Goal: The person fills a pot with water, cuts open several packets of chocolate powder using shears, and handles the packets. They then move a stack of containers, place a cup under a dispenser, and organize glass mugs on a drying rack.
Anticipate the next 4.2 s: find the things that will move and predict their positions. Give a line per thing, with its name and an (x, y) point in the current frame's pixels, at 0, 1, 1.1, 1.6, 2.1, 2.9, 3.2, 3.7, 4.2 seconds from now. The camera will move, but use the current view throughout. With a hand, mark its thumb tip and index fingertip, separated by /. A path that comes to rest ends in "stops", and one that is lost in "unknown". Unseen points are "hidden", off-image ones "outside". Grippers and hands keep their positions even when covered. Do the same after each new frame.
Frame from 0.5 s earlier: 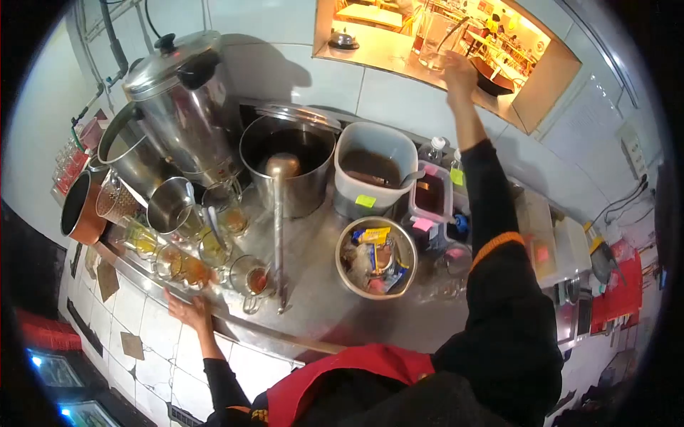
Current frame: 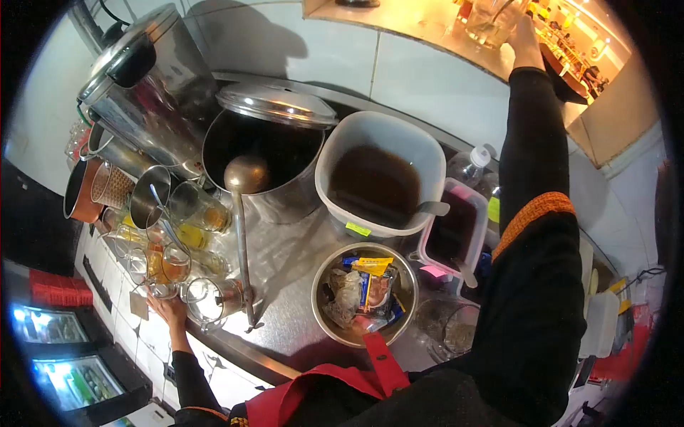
pair of large glass mugs with a spoon: (489, 21) (475, 13) (475, 30) (256, 383) (218, 384) (199, 348) (187, 325) (195, 296) (187, 292)
small glass mug with tea dregs and a spoon: (210, 299) (210, 299) (210, 299) (207, 303) (217, 260) stops
left hand: (169, 294)/(151, 284) (170, 293)/(142, 281) (169, 292)/(141, 283) (225, 333)/(214, 329) (220, 313)/(212, 305) (183, 313)/(180, 291) (204, 367)/(160, 337) (198, 322)/(168, 304) (185, 317)/(160, 305)
right hand: (514, 5)/(512, 7) (520, 5)/(517, 9) (528, 14)/(520, 10) (287, 405)/(283, 389) (234, 394)/(238, 393) (209, 352)/(210, 354) (201, 330)/(205, 332) (201, 320)/(201, 312) (417, 189)/(417, 177)

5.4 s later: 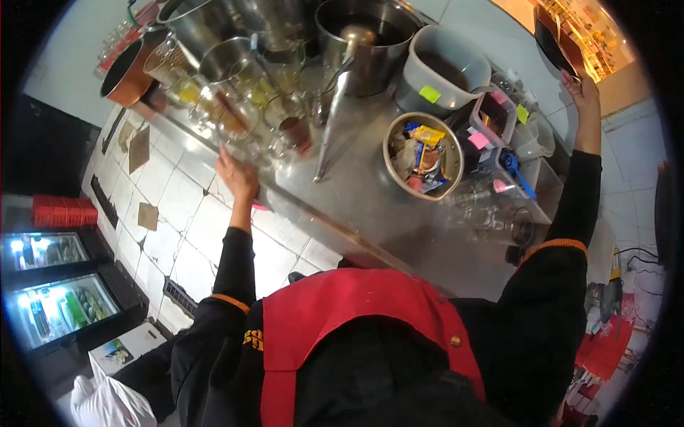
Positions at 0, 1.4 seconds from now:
red and black bowl with utensils: (558, 44) (353, 189)
left hand: (244, 163)/(221, 145) (241, 275)/(239, 272)
right hand: (575, 67)/(570, 67) (381, 207)/(392, 198)

